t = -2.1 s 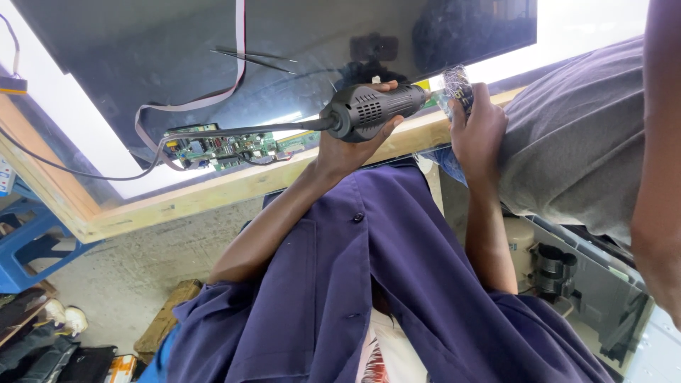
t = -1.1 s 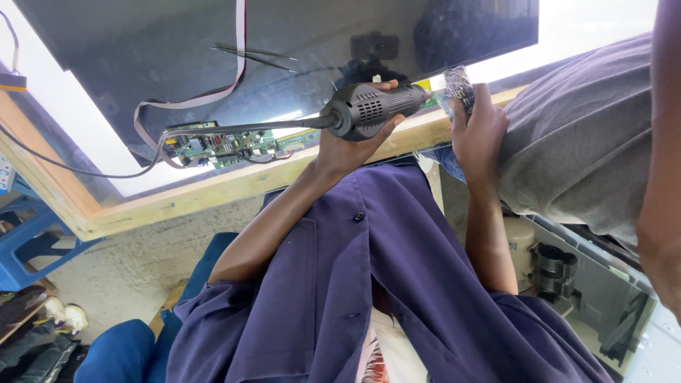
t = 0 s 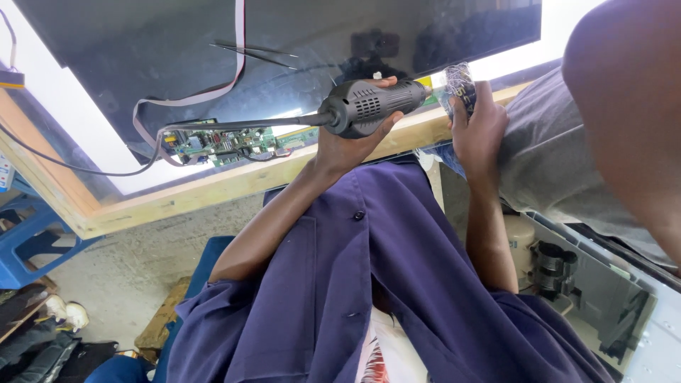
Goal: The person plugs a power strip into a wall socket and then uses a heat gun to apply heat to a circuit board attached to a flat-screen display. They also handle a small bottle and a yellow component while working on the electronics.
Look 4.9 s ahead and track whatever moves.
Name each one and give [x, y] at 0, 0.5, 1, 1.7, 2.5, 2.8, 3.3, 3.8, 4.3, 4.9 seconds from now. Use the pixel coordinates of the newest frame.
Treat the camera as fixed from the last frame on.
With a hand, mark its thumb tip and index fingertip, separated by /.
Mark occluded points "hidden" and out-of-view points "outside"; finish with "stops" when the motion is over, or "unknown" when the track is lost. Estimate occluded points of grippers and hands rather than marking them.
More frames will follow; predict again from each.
black and gold glass screen protector: [460, 91] [461, 93] [460, 92] [460, 94] [460, 95] [459, 94] [459, 97] [458, 100] [459, 105] [457, 110]
right hand: [453, 98]/[463, 94] [453, 99]/[464, 97] [452, 99]/[462, 97] [455, 102]/[463, 98] [457, 102]/[466, 97] [456, 101]/[466, 95] [453, 105]/[463, 98] [450, 105]/[461, 102] [453, 109]/[464, 108] [460, 111]/[466, 111]

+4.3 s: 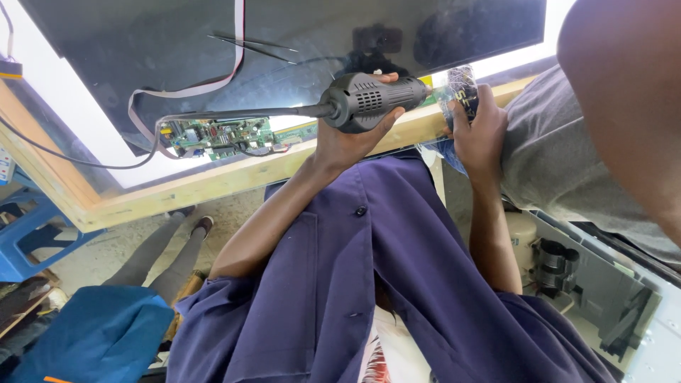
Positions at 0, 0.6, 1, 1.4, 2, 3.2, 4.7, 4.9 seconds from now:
black and gold glass screen protector: [461, 98] [458, 103] [458, 107] [457, 109] [456, 113] [453, 123] [451, 130] [451, 133]
right hand: [455, 102]/[465, 102] [461, 104]/[468, 105] [452, 104]/[459, 105] [452, 105]/[456, 105] [453, 107]/[456, 107] [448, 106]/[446, 119] [451, 113]/[459, 138] [450, 115]/[458, 140]

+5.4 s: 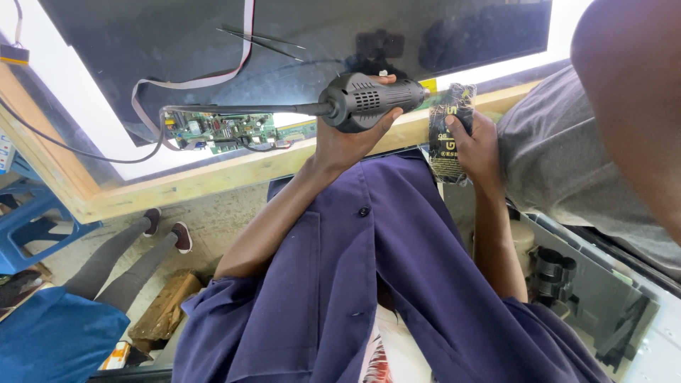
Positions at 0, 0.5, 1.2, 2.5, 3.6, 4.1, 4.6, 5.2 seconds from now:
right hand: [449, 119]/[452, 141] [449, 118]/[454, 142] [447, 116]/[455, 140] [448, 119]/[448, 139] [440, 117]/[445, 143] [441, 118]/[445, 142] [434, 117]/[444, 146] [433, 117]/[442, 146]

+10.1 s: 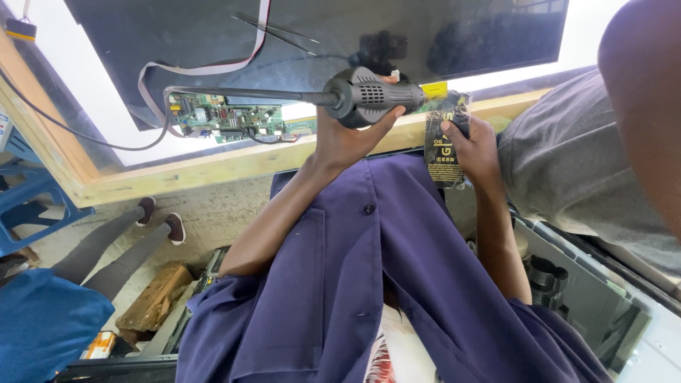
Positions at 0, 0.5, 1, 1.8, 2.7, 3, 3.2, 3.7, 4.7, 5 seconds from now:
black heat gun: [376, 96] [375, 96] [375, 96] [373, 96] [373, 97] [373, 96] [373, 95] [372, 95] [193, 102] outside
black and gold glass screen protector: [447, 139] [447, 139] [446, 140] [446, 139] [445, 139] [444, 139] [444, 139] [444, 140] [445, 150] [402, 146]
left hand: [403, 110]/[388, 83] [402, 110]/[393, 84] [402, 109]/[392, 84] [401, 109]/[391, 84] [401, 108]/[391, 83] [400, 108]/[392, 83] [400, 109]/[391, 83] [399, 107]/[389, 84] [224, 108]/[203, 74] outside
right hand: [438, 120]/[449, 149] [443, 121]/[446, 138] [441, 121]/[449, 140] [440, 122]/[451, 140] [439, 121]/[449, 141] [438, 121]/[457, 143] [439, 122]/[456, 143] [440, 122]/[454, 142] [438, 140]/[439, 148] [392, 139]/[402, 142]

